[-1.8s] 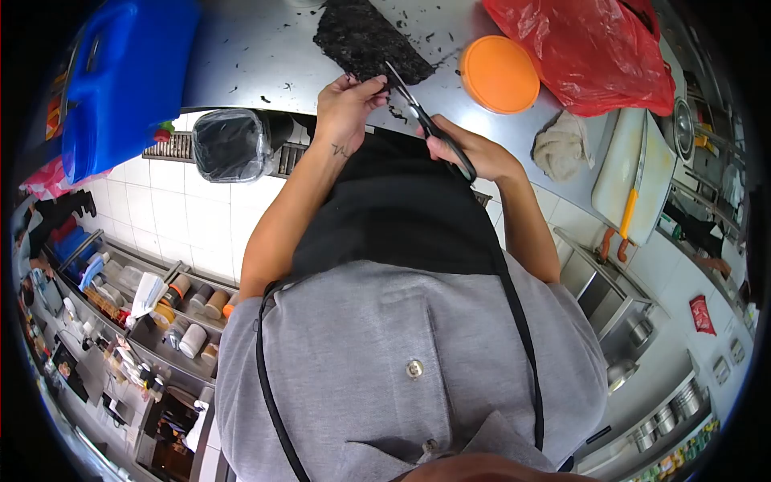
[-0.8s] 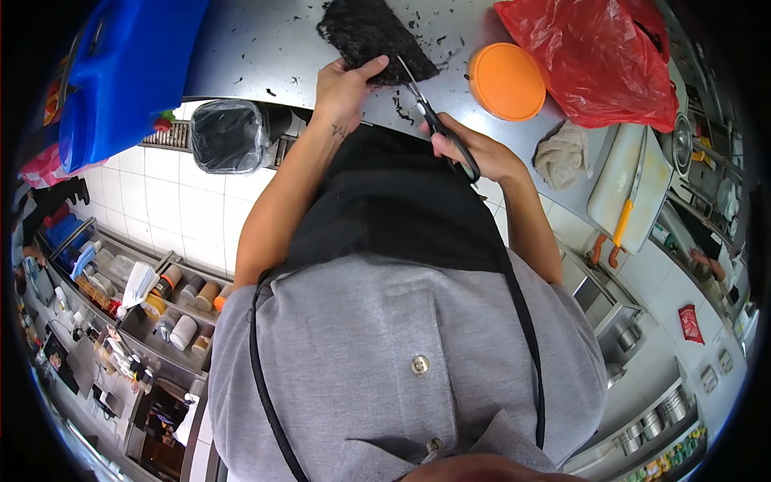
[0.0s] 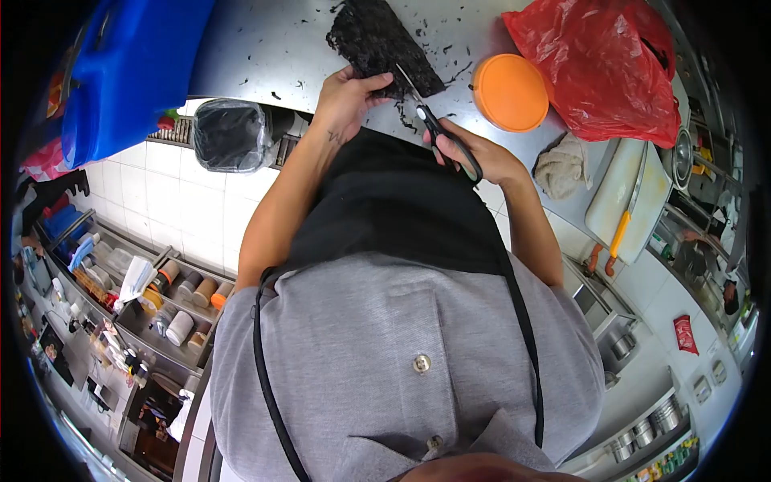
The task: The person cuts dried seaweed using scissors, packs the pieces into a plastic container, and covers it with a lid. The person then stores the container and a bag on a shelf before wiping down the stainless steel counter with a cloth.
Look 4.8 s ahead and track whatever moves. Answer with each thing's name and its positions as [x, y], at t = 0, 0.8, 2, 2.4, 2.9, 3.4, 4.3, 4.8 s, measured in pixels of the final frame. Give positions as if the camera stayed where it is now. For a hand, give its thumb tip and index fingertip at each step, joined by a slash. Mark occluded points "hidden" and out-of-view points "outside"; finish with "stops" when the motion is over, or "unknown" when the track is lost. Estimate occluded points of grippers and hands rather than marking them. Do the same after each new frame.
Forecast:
black-handled scissors: [429, 118] [414, 107] [394, 86] [381, 61] [383, 66] [364, 57] [377, 69] outside
dried seaweed sheet: [379, 46] [369, 48] [363, 52] [364, 46] [361, 52] [344, 58] outside outside
left hand: [387, 75]/[380, 69] [360, 38]/[360, 39] [336, 32]/[336, 35] [336, 32]/[342, 35] [332, 33]/[338, 37] [323, 37]/[328, 40] [158, 8]/outside outside
right hand: [431, 139]/[427, 141] [418, 130]/[422, 134] [392, 94]/[404, 115] [375, 73]/[393, 89] [378, 73]/[390, 95] [349, 71]/[371, 82] [387, 110]/[372, 96] outside/[304, 8]

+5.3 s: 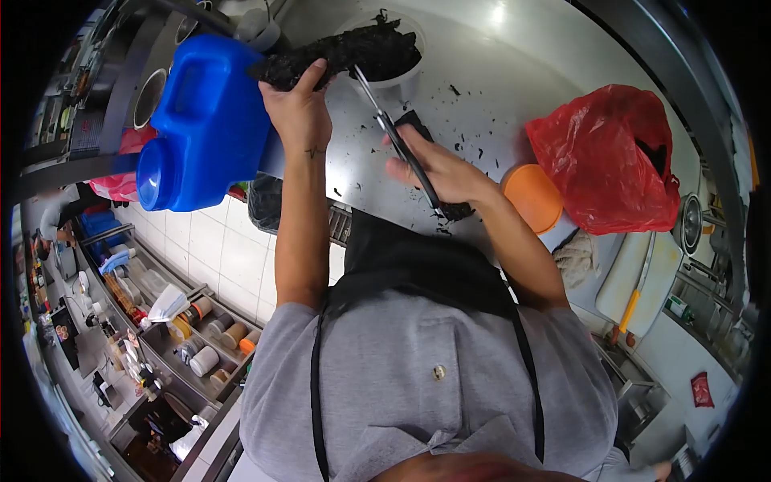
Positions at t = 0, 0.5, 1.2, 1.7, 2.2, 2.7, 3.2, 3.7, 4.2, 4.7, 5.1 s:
black-handled scissors: [389, 128] [389, 107] [399, 103] [382, 116] [377, 103] [457, 153] [507, 172] [515, 209] [466, 204] [448, 204] [439, 194]
dried seaweed strip: [431, 163] [431, 163] [431, 163] [431, 163] [431, 163] [431, 163] [431, 163] [438, 176] [438, 162] [410, 172] [405, 173]
left hand: [325, 62]/[292, 55] [333, 67]/[311, 57] [302, 55]/[307, 54] [335, 63]/[331, 70] [330, 64]/[323, 71] [386, 57]/[386, 39] [383, 45]/[377, 30] [407, 170]/[439, 156] [407, 189]/[408, 150] [386, 198]/[386, 162] [382, 202]/[381, 164]
right hand: [385, 162]/[388, 144] [378, 133]/[390, 137] [390, 124]/[393, 132] [375, 150]/[380, 142] [369, 132]/[380, 131] [473, 174]/[441, 175] [517, 199]/[489, 187] [514, 240]/[500, 221] [463, 239]/[463, 220] [450, 229]/[451, 225] [438, 212]/[444, 216]

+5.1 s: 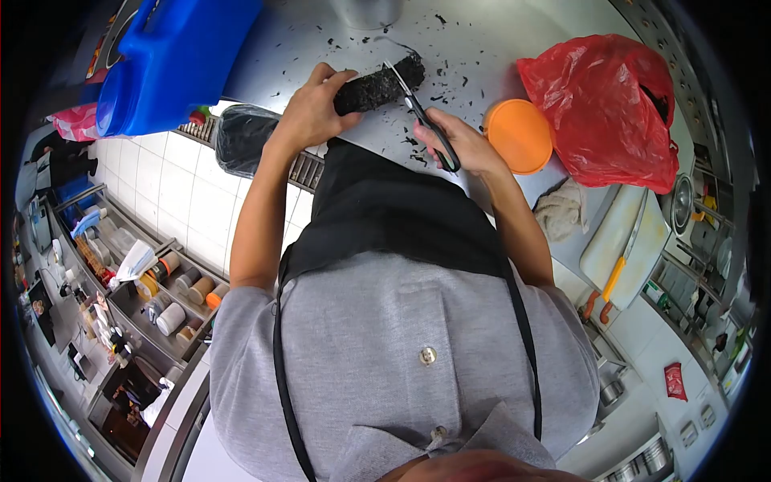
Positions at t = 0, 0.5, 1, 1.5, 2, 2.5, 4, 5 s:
black-handled scissors: [416, 108] [419, 104] [409, 113] [404, 113] [404, 108] [416, 119] [481, 111] hidden
dried seaweed strip: [378, 86] [367, 86] [372, 69] [376, 74] [369, 80] [343, 78] [392, 71] [386, 64]
left hand: [349, 116]/[352, 75] [322, 115]/[329, 76] [349, 98]/[340, 61] [347, 104]/[345, 65] [348, 107]/[346, 67] [334, 83]/[335, 66] [387, 74]/[381, 51] unknown
right hand: [413, 126]/[420, 136] [417, 123]/[424, 132] [408, 142]/[412, 137] [399, 141]/[408, 137] [398, 131]/[407, 136] [418, 138]/[414, 146] [475, 163]/[475, 122] unknown

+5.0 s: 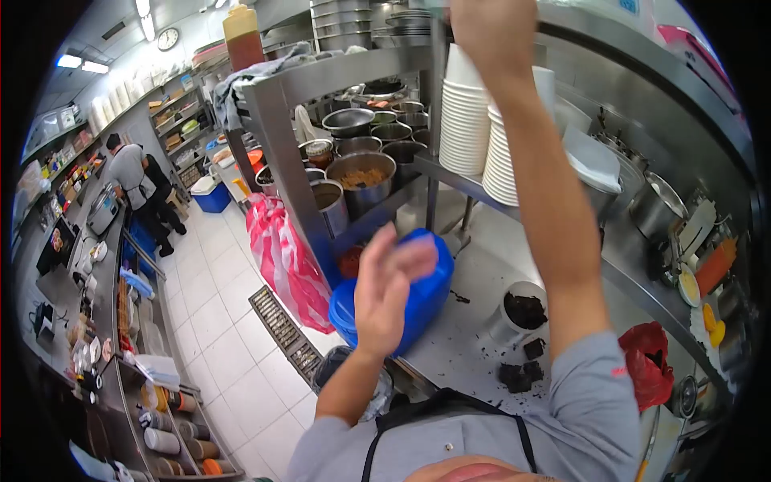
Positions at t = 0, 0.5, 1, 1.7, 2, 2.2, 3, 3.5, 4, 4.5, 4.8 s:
dried seaweed strip: [516, 377] [516, 377] [516, 377] [524, 367] [536, 293] hidden hidden hidden hidden hidden hidden
translucent plastic container: [518, 315] [518, 315] [518, 315] [518, 315] [518, 315] [518, 315] [518, 312] [504, 328] [495, 350] [491, 362] [485, 362]
round orange lid: [574, 406] [574, 406] [574, 406] [574, 406] [574, 406] [574, 406] [574, 406] [574, 406] [572, 399] [500, 345] [496, 349]

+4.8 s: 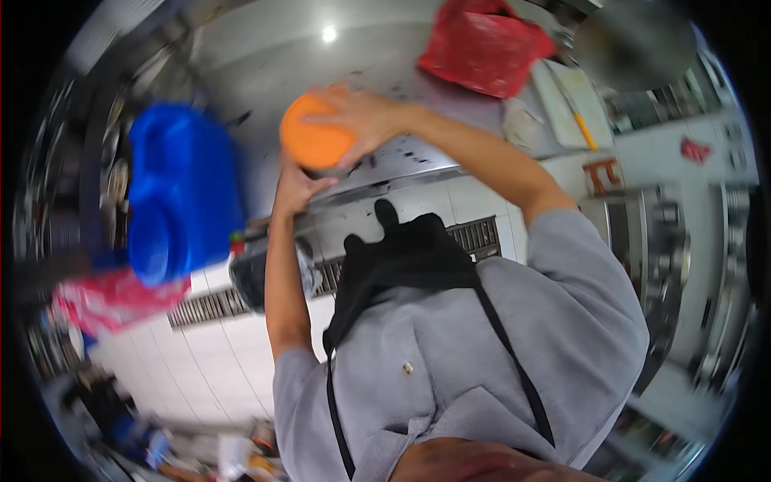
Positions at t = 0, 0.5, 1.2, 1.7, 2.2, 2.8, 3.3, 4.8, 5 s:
translucent plastic container: [318, 151] [414, 158] [598, 232] [637, 194] [662, 163] [645, 82] [591, 21] [397, 25] [395, 24]
round orange lid: [320, 129] [395, 140] [584, 219] [633, 196] [658, 166] [643, 84] [586, 21] [391, 24] [391, 23]
left hand: [330, 169]/[303, 135] [418, 178]/[385, 129] [594, 248]/[598, 204] [637, 206]/[642, 178] [663, 170]/[661, 150] [648, 92]/[641, 72] [593, 24]/[587, 12] [500, 0]/outside [501, 1]/outside
right hand: [343, 166]/[307, 119] [417, 183]/[402, 131] [599, 234]/[598, 212] [638, 204]/[642, 189] [667, 179]/[665, 161] [659, 90]/[650, 79] [595, 20]/[593, 20] [392, 20]/[384, 23] [393, 19]/[385, 25]

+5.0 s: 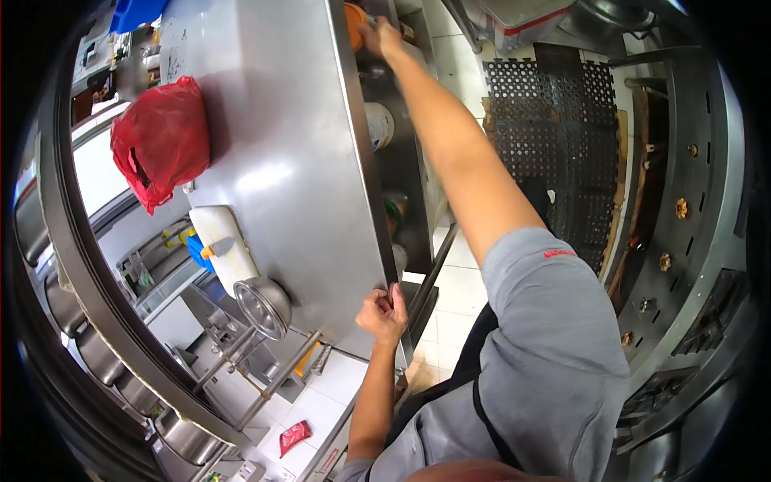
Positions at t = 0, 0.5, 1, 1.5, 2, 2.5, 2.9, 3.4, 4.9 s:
red plastic bag: [161, 141] [161, 141] [161, 141] [161, 141] [161, 141] [161, 141] [164, 136] [153, 143] [133, 155]
left hand: [395, 285]/[381, 294] [391, 294]/[379, 296] [365, 423]/[367, 421] [274, 462]/[275, 462] [216, 406]/[219, 411] [161, 340]/[151, 342] [122, 303]/[119, 301] [123, 157]/[120, 128] [92, 173]/[95, 172]
right hand: [355, 26]/[375, 22] [498, 268]/[504, 263] [418, 372]/[421, 365] [330, 360]/[327, 353] [257, 326]/[255, 320] [187, 277]/[186, 268] [147, 202]/[147, 207] [134, 193]/[138, 191] [102, 171]/[100, 172]

